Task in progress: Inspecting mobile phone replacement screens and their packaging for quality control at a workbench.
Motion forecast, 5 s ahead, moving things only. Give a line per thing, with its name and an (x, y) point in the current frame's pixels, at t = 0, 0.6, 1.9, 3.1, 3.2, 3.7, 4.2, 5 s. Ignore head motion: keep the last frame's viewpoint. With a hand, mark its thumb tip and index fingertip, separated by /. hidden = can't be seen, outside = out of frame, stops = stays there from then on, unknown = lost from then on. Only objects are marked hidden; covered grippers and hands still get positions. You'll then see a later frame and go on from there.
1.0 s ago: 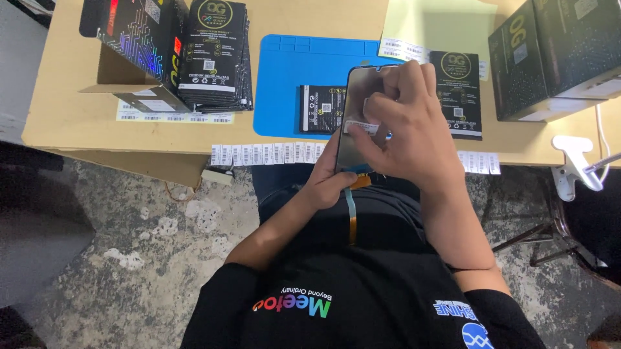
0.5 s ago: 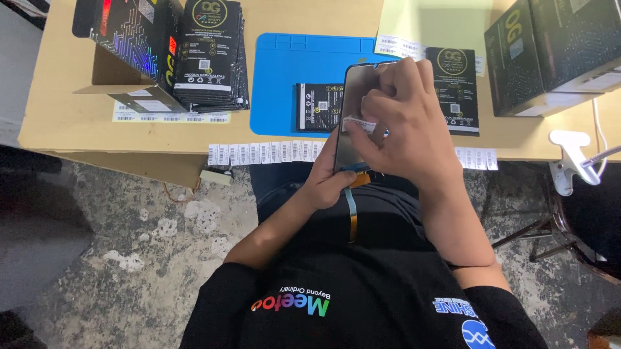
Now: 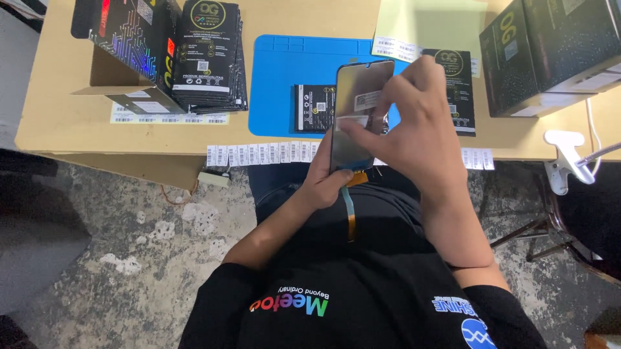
phone replacement screen: (361, 116) (362, 125) (415, 94) (469, 99) (469, 99) (459, 99) (441, 110) hidden
black OG packaging sleeve: (322, 108) (322, 108) (322, 108) (348, 131) (348, 131) (379, 136) (382, 132) (402, 146)
left hand: (352, 168)/(349, 123) (346, 179)/(350, 130) (398, 138)/(418, 98) (362, 161)/(368, 107) (364, 164)/(370, 107) (383, 171)/(384, 97) (398, 170)/(382, 90) (389, 154)/(399, 133)
right hand: (343, 125)/(383, 116) (342, 135)/(426, 44) (397, 134)/(397, 104) (454, 135)/(462, 116) (455, 136)/(461, 115) (431, 135)/(435, 108) (427, 157)/(425, 116) (444, 136)/(431, 120)

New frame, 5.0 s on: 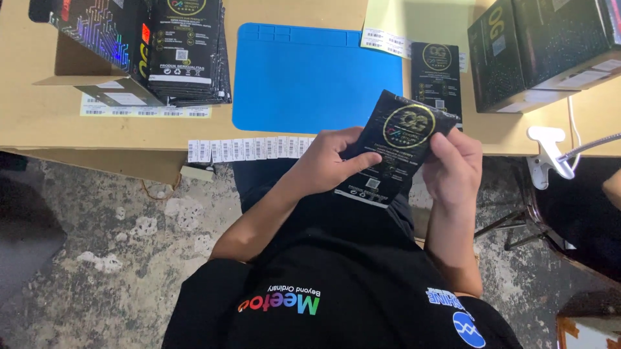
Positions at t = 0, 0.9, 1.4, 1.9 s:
black OG packaging sleeve: (396, 148) (364, 115) (445, 79) (440, 81)
left hand: (381, 156)/(392, 134) (355, 123)/(356, 102) (307, 120)/(308, 108) (271, 112)/(274, 113)
right hand: (435, 137)/(423, 120) (375, 159)/(369, 134) (463, 105)/(463, 86) (408, 111)/(452, 95)

